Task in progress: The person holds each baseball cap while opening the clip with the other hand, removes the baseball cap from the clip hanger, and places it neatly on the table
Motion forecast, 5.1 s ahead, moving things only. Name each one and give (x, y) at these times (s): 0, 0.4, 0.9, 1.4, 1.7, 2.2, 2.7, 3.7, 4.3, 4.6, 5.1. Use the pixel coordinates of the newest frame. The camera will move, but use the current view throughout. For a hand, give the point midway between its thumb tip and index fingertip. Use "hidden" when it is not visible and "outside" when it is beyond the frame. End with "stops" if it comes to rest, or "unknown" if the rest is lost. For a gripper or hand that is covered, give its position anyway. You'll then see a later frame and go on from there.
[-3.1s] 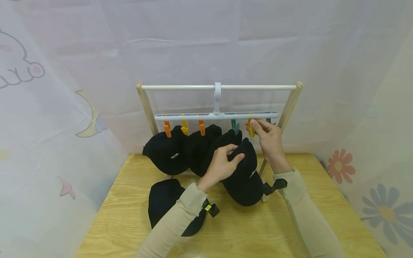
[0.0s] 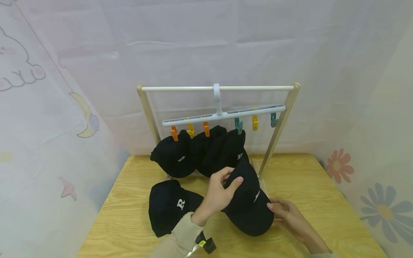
black baseball cap with white logo: (248, 199) (249, 203) (244, 207) (238, 209) (232, 209) (223, 206) (214, 204) (203, 201) (197, 201) (193, 202) (190, 204)
left hand: (247, 178) (245, 182) (237, 188) (227, 192) (219, 192) (207, 189) (196, 188) (184, 186) (177, 188) (175, 190) (173, 193)
right hand: (271, 205) (273, 210) (273, 208) (267, 207) (261, 206) (252, 202) (243, 198) (235, 193) (228, 192) (224, 194) (220, 196)

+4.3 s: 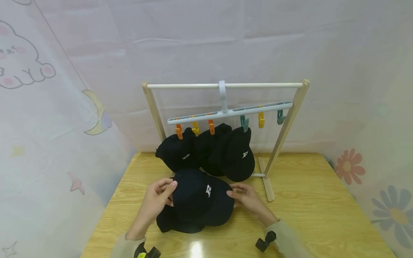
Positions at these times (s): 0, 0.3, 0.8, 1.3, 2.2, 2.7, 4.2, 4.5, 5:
black baseball cap with white logo: (201, 199) (197, 200) (194, 201) (192, 203) (190, 204) stops
left hand: (182, 185) (180, 187) (178, 191) (176, 192) (173, 195) (173, 196) (177, 182) (183, 179) (190, 172)
right hand: (233, 191) (228, 192) (224, 194) (221, 196) (219, 198) (219, 199) (233, 179) (237, 174) (245, 160)

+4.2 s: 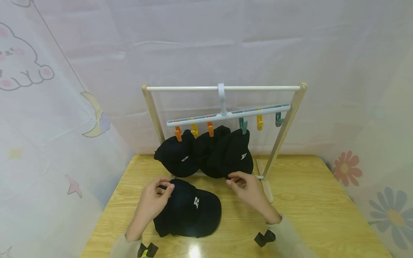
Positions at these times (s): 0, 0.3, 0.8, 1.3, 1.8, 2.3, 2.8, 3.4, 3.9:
left hand: (176, 184) (182, 182) (190, 174) (198, 167) (207, 163) (213, 161) (217, 156) (225, 146) (231, 141)
right hand: (232, 181) (236, 176) (244, 162) (251, 150) (251, 138) (251, 131) (250, 124) (246, 120) (247, 120)

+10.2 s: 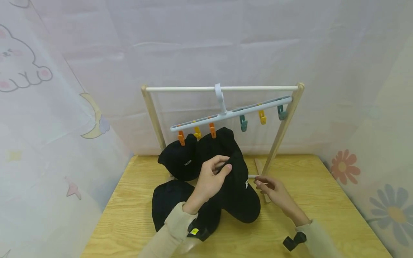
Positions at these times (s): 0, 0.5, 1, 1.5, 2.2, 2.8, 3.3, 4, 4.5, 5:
black baseball cap with white letter: (239, 189) (238, 191) (237, 192) (235, 193) (228, 197) (222, 199) (216, 200) (211, 201) (207, 203) (204, 205)
left hand: (237, 164) (235, 166) (228, 170) (220, 175) (211, 184) (206, 187) (202, 188) (197, 189) (193, 189) (189, 191)
right hand: (261, 180) (259, 193) (262, 190) (262, 188) (256, 188) (248, 188) (242, 189) (237, 189) (233, 190) (232, 192)

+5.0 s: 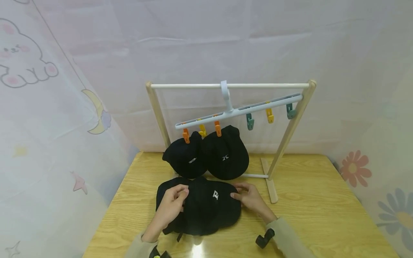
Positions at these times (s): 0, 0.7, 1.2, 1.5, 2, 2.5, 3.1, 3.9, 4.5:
left hand: (193, 190) (192, 194) (193, 196) (193, 195) (191, 191) (192, 185) (196, 175) (203, 164) (204, 158)
right hand: (236, 191) (236, 194) (237, 195) (237, 196) (240, 191) (241, 182) (242, 163) (232, 134) (222, 126)

